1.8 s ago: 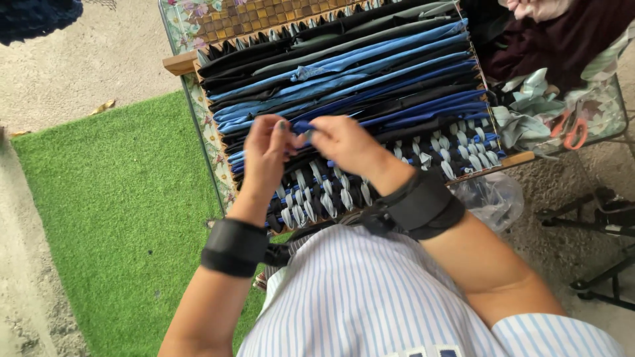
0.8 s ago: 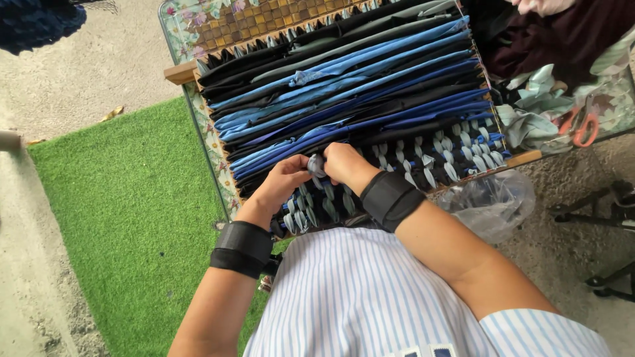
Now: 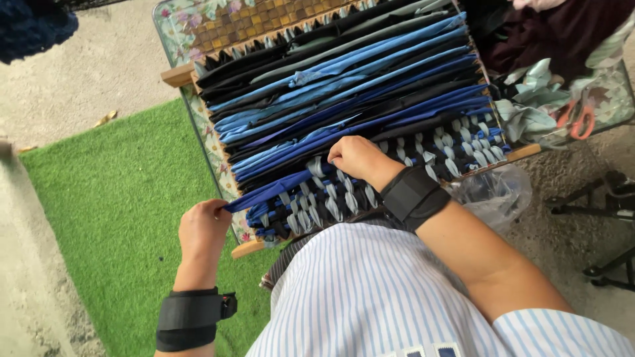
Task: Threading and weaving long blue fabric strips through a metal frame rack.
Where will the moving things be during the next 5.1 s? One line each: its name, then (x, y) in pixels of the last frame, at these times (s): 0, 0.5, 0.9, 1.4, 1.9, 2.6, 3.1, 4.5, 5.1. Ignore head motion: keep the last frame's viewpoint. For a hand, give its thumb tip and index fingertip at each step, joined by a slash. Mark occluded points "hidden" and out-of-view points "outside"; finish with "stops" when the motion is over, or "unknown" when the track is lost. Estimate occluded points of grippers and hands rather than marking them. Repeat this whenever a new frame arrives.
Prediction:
blue fabric strip: (273, 189) (275, 193) (272, 201) (277, 196) (310, 142) (313, 170) (269, 188) (276, 193) (272, 205)
left hand: (223, 212)/(223, 200) (226, 211)/(225, 205) (227, 223)/(226, 217) (230, 220)/(229, 216) (310, 170)/(306, 170) (305, 177)/(310, 176) (229, 207)/(231, 201) (243, 191)/(247, 186) (230, 222)/(230, 218)
right hand: (334, 161)/(328, 161) (335, 163)/(331, 160) (317, 172)/(314, 171) (320, 171)/(315, 171) (316, 147)/(314, 152) (326, 172)/(325, 174) (322, 163)/(320, 162) (315, 156)/(315, 157) (321, 174)/(314, 165)

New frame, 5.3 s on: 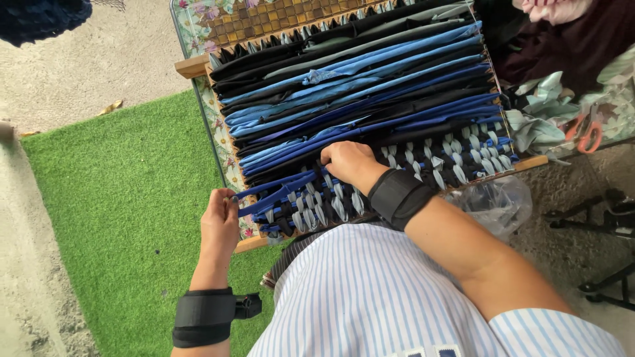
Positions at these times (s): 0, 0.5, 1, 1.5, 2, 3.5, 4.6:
blue fabric strip: (279, 190) (281, 189) (308, 139) (312, 148) (318, 146) (275, 183) (290, 177)
left hand: (236, 200)/(234, 197) (237, 202)/(236, 197) (287, 140)/(301, 155) (313, 160)/(305, 162) (309, 165)/(308, 164) (238, 193)/(235, 181) (274, 177)/(269, 170)
right hand: (331, 167)/(324, 162) (327, 160)/(323, 160) (313, 146)/(313, 150) (313, 150)/(317, 159) (319, 146)/(318, 154) (325, 157)/(319, 156) (313, 150)/(313, 148)

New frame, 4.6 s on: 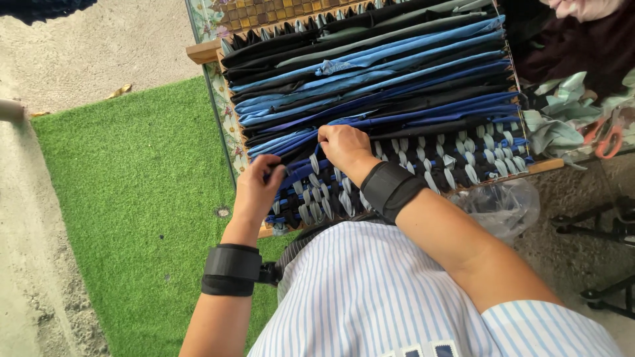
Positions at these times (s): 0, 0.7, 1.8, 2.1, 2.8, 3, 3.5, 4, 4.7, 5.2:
blue fabric strip: (298, 169) (286, 184) (315, 166) (324, 176) (287, 183) (281, 183) (283, 168) (300, 159) (292, 182) (285, 182)
left hand: (282, 168)/(276, 160) (259, 188)/(256, 186) (312, 166)/(305, 166) (305, 171)/(308, 171) (266, 199)/(275, 189) (252, 205)/(255, 192) (270, 180)/(279, 163) (301, 165)/(296, 167) (285, 187)/(290, 182) (266, 188)/(265, 182)
right hand: (322, 142)/(321, 141) (331, 167)/(327, 164) (313, 158)/(321, 166) (316, 162)/(323, 166) (319, 156)/(314, 156) (321, 165)/(316, 163) (287, 169)/(288, 164) (302, 161)/(307, 165) (313, 171)/(307, 166) (307, 175)/(305, 169)

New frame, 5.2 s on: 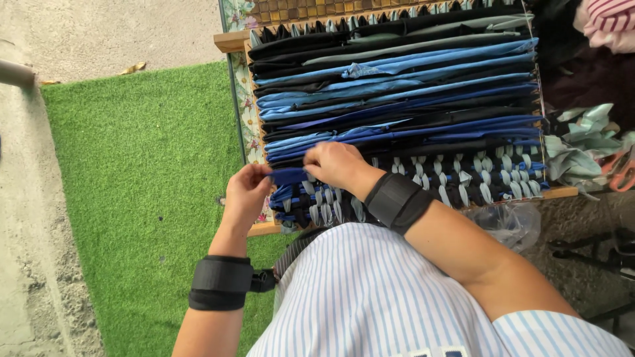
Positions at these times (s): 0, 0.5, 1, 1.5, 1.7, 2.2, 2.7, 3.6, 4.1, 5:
blue fabric strip: (288, 176) (295, 158) (306, 166) (299, 180) (301, 180) (307, 180) (302, 178) (283, 176) (284, 177) (298, 156)
left hand: (268, 179)/(267, 173) (292, 176)/(298, 172) (300, 166)/(297, 170) (289, 173)/(294, 171) (290, 180)/(294, 175) (286, 175)/(284, 170) (288, 178)/(292, 166) (269, 172)/(265, 168) (272, 174)/(268, 169) (288, 171)/(286, 173)
right hand: (310, 170)/(309, 165) (304, 163)/(303, 159) (305, 164)/(307, 158) (309, 175)/(299, 167) (310, 178)/(295, 169) (313, 175)/(298, 170) (309, 178)/(297, 179) (305, 165)/(306, 162) (314, 146)/(311, 147) (294, 159)/(298, 161)

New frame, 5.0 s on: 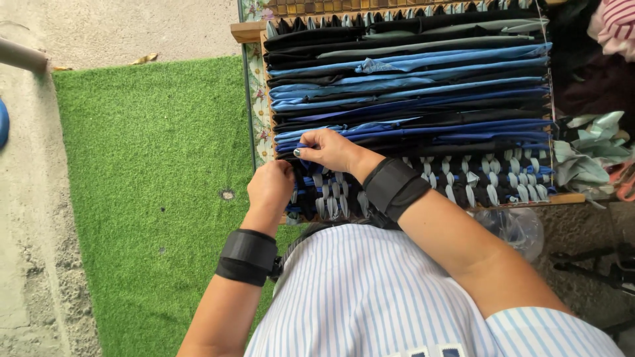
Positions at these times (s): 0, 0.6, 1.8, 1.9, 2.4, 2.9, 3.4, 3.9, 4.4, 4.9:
blue fabric strip: (303, 152) (294, 167) (269, 180) (268, 179) (278, 177) (454, 173) stops
left hand: (291, 166)/(289, 168) (285, 174)/(280, 177) (271, 183)/(268, 184) (272, 182)/(268, 183) (277, 178)/(272, 176) (318, 174)/(322, 168) (340, 182)/(337, 164) (386, 169)/(377, 160) (394, 187)/(385, 156) (342, 169)/(343, 157)
right hand: (298, 154)/(303, 156) (296, 168)/(290, 168) (292, 176)/(290, 175) (292, 177)/(291, 173) (303, 176)/(300, 174) (378, 163)/(383, 164) (415, 181)/(417, 156) (471, 150)/(485, 121) (475, 209)/(472, 151) (473, 213)/(475, 148)

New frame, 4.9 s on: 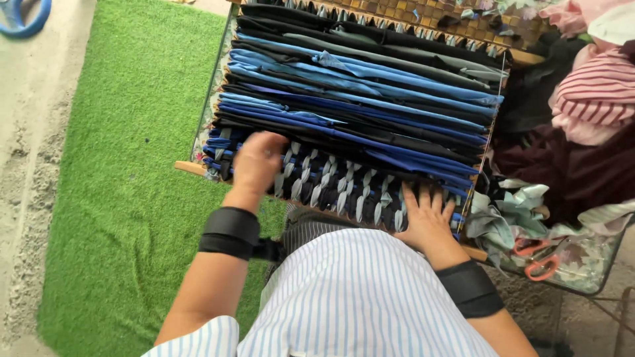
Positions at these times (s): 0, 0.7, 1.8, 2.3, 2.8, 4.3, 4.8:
black and blue knotted fabric strip: (332, 148) (320, 159) outside (506, 208) (528, 220) hidden (479, 189)
left hand: (278, 150)/(283, 140) (210, 124)/(210, 120) (430, 194)/(445, 194) (457, 191)/(453, 189) (447, 190)/(454, 195) unknown
right hand: (383, 238)/(406, 180) (391, 245)/(411, 188) (565, 248)/(567, 238) (499, 211)/(500, 215) (464, 194)/(456, 188) (488, 185)/(489, 177) (607, 164)/(609, 107)

